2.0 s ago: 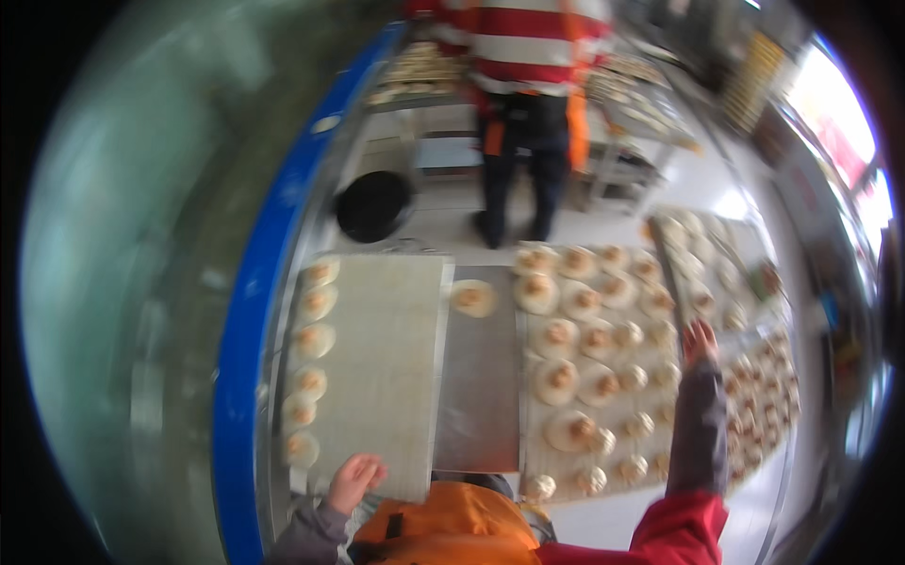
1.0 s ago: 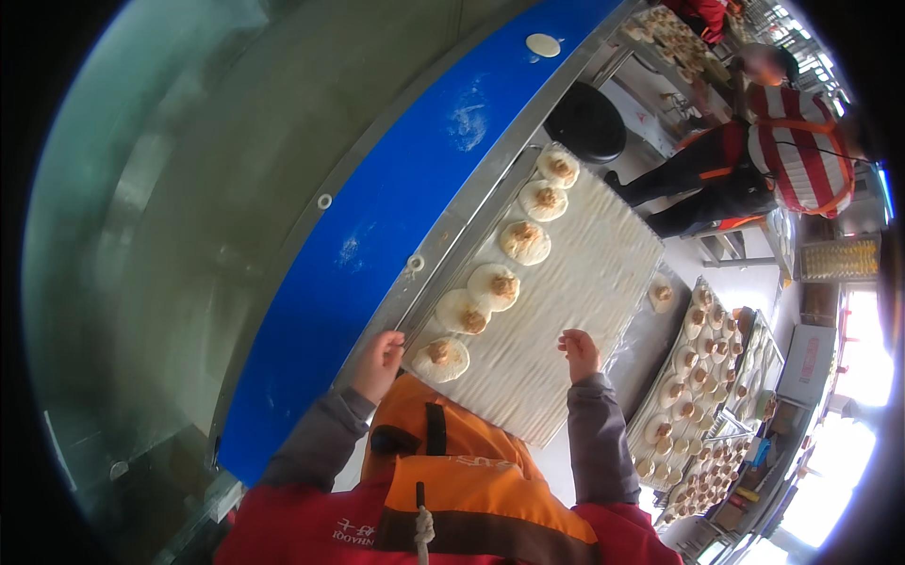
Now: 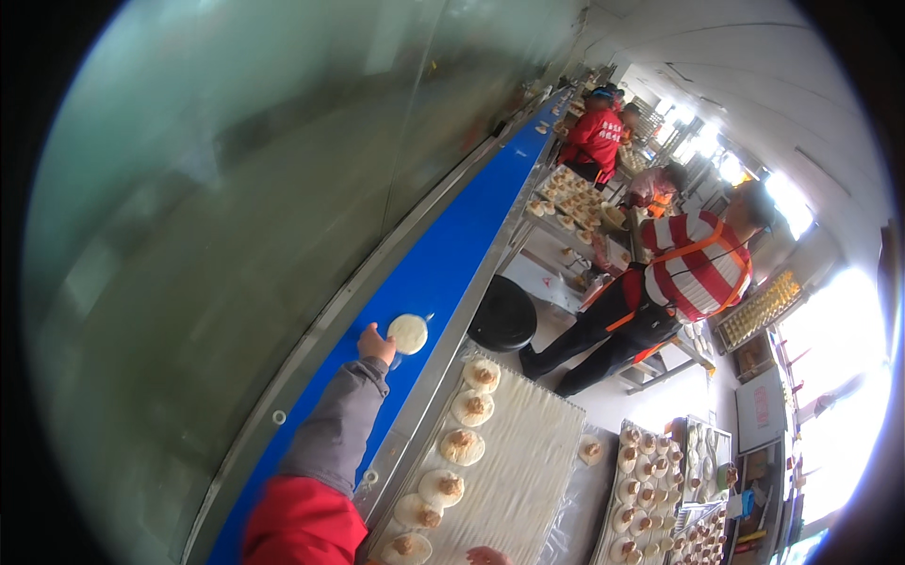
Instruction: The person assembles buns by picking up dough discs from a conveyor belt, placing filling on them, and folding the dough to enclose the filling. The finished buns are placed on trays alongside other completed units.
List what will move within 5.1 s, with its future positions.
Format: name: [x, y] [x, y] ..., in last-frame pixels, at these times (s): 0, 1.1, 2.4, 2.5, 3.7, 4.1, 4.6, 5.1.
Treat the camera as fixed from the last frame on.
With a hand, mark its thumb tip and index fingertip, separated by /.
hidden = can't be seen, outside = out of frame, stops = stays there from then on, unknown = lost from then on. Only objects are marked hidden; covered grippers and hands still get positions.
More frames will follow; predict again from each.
plain dough disc: [407, 333] [507, 537] hidden hidden hidden hidden hidden hidden
left hand: [392, 336]/[375, 323] [491, 534]/[496, 519] [456, 560]/[454, 551] [458, 559]/[456, 549] [323, 498]/[326, 490] [330, 486]/[333, 476] [411, 415]/[415, 411] [414, 330]/[411, 327]
right hand: [465, 553]/[460, 546] [520, 544]/[518, 536] [661, 524]/[663, 521] [658, 527]/[660, 523] [557, 534]/[554, 524] [553, 539]/[548, 531] [539, 564]/[539, 555] outside

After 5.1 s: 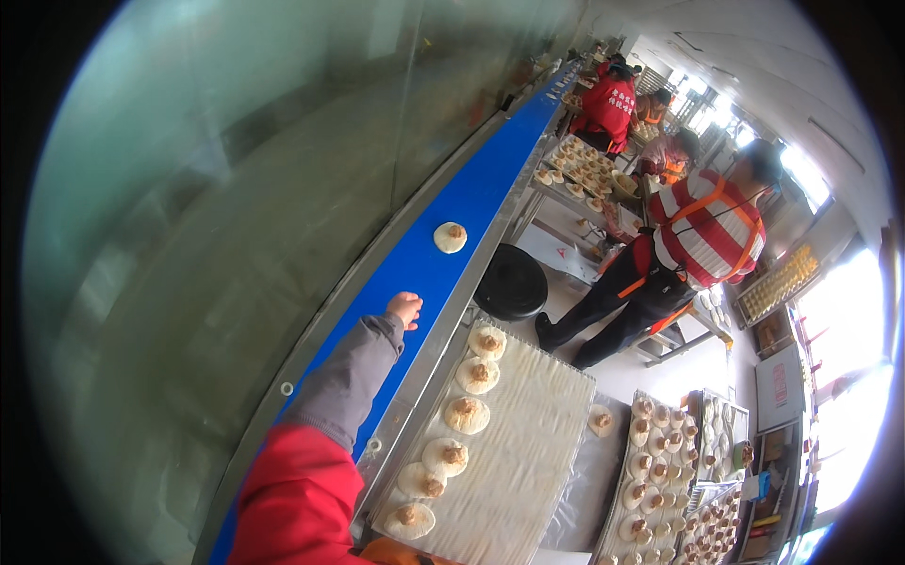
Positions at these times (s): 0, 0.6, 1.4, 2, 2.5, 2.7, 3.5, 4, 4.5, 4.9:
dough disc with filling: [450, 237] [403, 287] [362, 380] [432, 482] [537, 387] [525, 354] stops
left hand: [420, 300]/[417, 297] [430, 286]/[429, 275] [360, 384]/[351, 364] [411, 484]/[420, 470] [450, 436]/[451, 418] [369, 451]/[370, 448] [380, 470]/[384, 463] [521, 489]/[525, 485] [626, 452]/[619, 439] [631, 501]/[637, 492]
right hand: outside outside [529, 556]/[529, 550] [500, 509]/[493, 497] [532, 384]/[532, 375] [517, 349]/[529, 342] [534, 519]/[542, 510] [559, 540]/[559, 530] outside [628, 559]/[629, 553]

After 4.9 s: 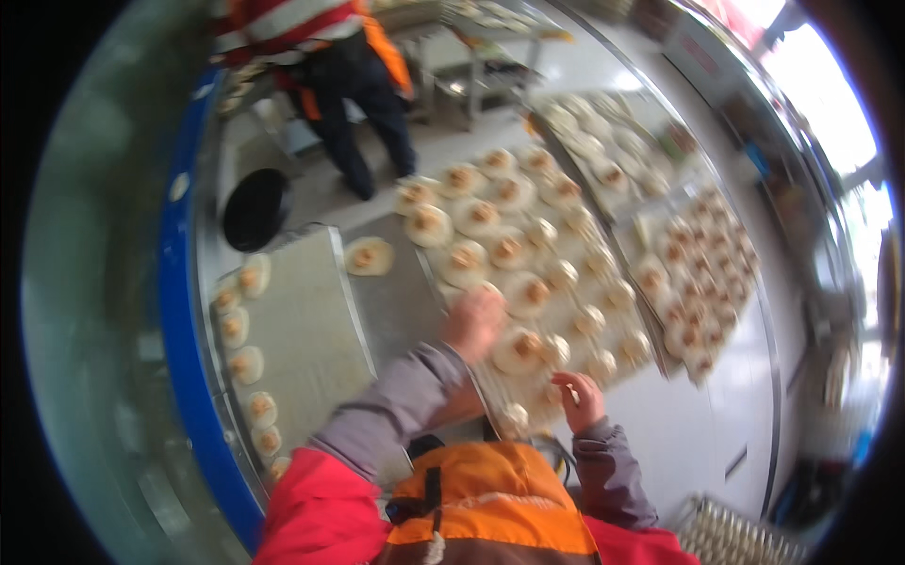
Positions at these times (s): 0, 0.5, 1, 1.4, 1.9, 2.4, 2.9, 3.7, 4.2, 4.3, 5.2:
wrinkled plain dough disc: [178, 186] [178, 186] [178, 186] [178, 186] [173, 375] [155, 430] [122, 416] [420, 300] [411, 302] [409, 303] [391, 307]
round dough disc: [202, 92] [202, 92] [202, 92] [202, 92] [202, 92] [202, 92] [202, 92] [206, 350] [211, 410] [205, 413] [208, 427]
dough disc with filling: hidden [194, 99] [194, 99] [194, 99] [194, 99] [194, 99] [194, 99] [194, 99] [194, 99] [194, 99] [208, 411]
left hand: [500, 315]/[499, 299] [536, 343]/[529, 334] [528, 343]/[518, 321] [369, 365]/[354, 345] [204, 365]/[192, 366] [221, 427]/[211, 422] [191, 411]/[194, 400] [201, 359]/[191, 359] [200, 412]/[199, 402] [193, 416]/[195, 405] [212, 422]/[206, 414]
right hand: [564, 388]/[559, 379] [547, 332]/[547, 326] [541, 328]/[540, 323] [545, 301]/[533, 292] [415, 379]/[408, 374] [345, 363]/[340, 361] [279, 380]/[273, 372] [447, 286]/[445, 271] [223, 302]/[216, 294] [208, 300]/[200, 291] [210, 416]/[202, 396]

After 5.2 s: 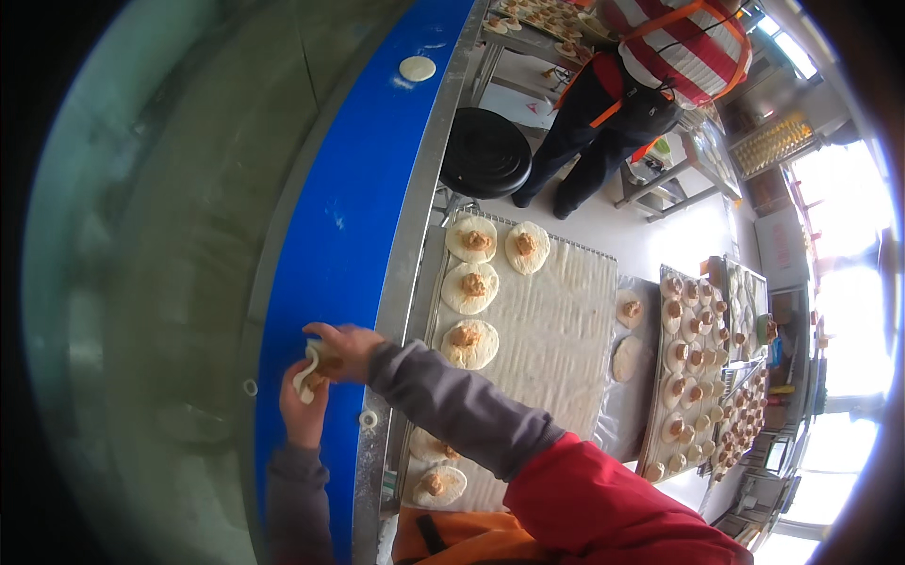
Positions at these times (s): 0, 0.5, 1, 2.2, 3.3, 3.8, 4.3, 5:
round dough disc: [304, 379] [406, 342] [530, 295] [518, 294] stops
dough disc with filling: [321, 359] [441, 354] [571, 282] [568, 269] stops
round dough disc: [416, 68] [416, 68] [416, 68] [321, 406] [357, 323] [353, 217] [356, 154] [562, 325]
lump of brown filling: hidden hidden hidden outside outside outside [508, 107] [569, 332]
left hand: [327, 380]/[312, 361] [421, 358]/[411, 342] [540, 301]/[530, 285] [307, 373]/[315, 364] [352, 308]/[357, 291] [347, 216]/[348, 204] [363, 159]/[349, 157] [554, 339]/[554, 314]
right hand: [325, 369]/[317, 331] [448, 370]/[427, 338] [578, 274]/[571, 264] [557, 342]/[551, 334] [544, 366]/[549, 343] [546, 369]/[549, 346] [548, 370]/[549, 347] [555, 337]/[548, 322]

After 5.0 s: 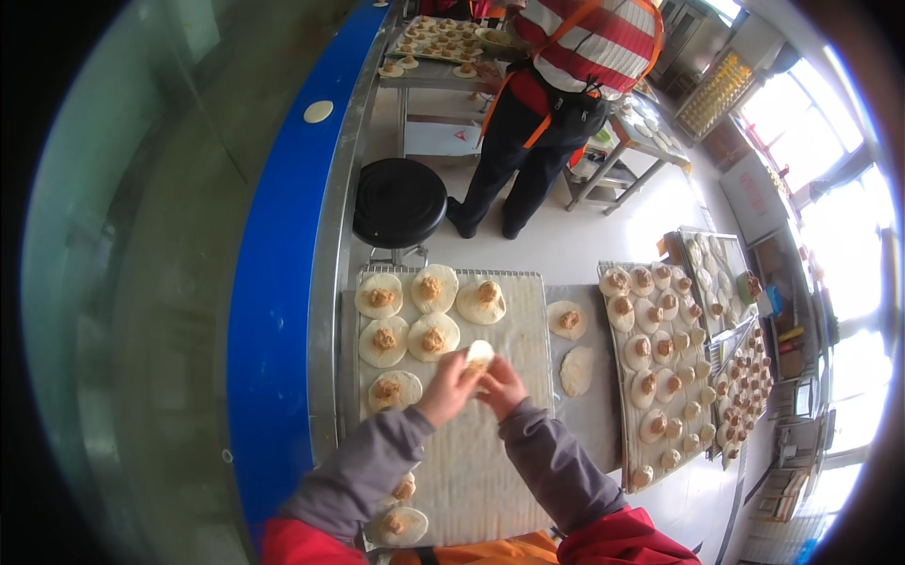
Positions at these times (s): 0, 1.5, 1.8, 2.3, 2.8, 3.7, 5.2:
round dough disc: [478, 359] [523, 301] stops
lump of brown filling: [477, 367] [525, 301] stops
plain dough disc: [318, 110] [281, 269] [318, 346] [578, 448] [593, 401] [562, 358] [561, 364]
left hand: [476, 373]/[473, 349] [286, 265]/[272, 260] [315, 348]/[307, 327] [487, 472]/[490, 456] [447, 501]/[450, 494] [432, 505]/[433, 498] [461, 514]/[463, 508]
right hand: [485, 369]/[480, 354] [524, 485]/[518, 482] [506, 481]/[498, 472] [558, 436]/[558, 428] [584, 384]/[584, 376] [559, 343]/[564, 324] [547, 460]/[541, 453]

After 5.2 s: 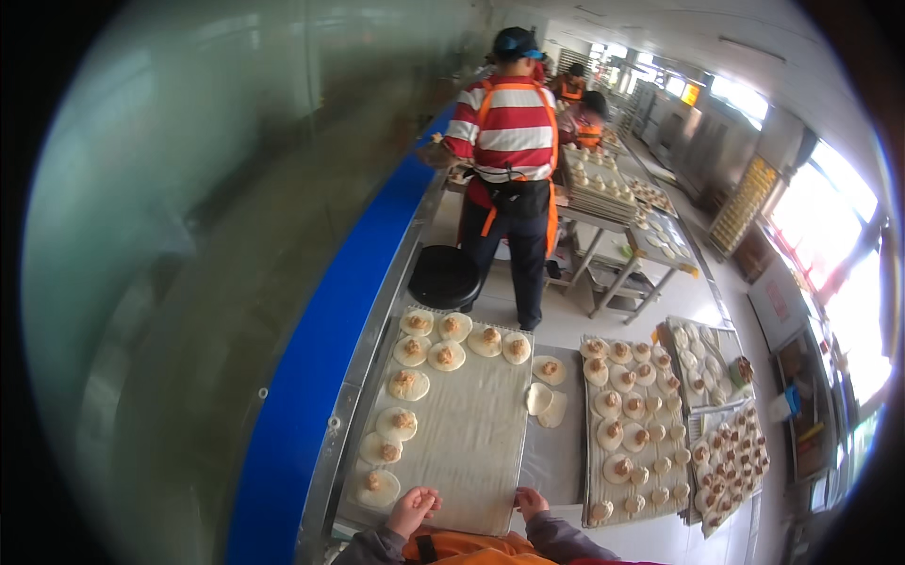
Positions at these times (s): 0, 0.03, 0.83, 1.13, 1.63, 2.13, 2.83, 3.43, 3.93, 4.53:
dough disc with filling: hidden hidden [386, 157] [386, 157] [386, 157] [386, 157] [371, 226] [323, 234] [352, 261] [304, 291]
left hand: [430, 497]/[433, 494] [432, 499]/[436, 496] [377, 426]/[382, 421] [358, 379]/[363, 376] [371, 357]/[376, 355] [376, 271]/[376, 273] [375, 238]/[364, 230] [355, 287]/[358, 271] [322, 335]/[325, 316] [325, 399]/[325, 385]
right hand: [521, 496]/[516, 489] [520, 496]/[516, 489] [531, 497]/[527, 496] [541, 484]/[541, 486] [543, 494]/[541, 494] [550, 500]/[548, 501] [557, 515]/[555, 516] [425, 334]/[422, 321] [349, 334]/[349, 325] [332, 399]/[330, 392]

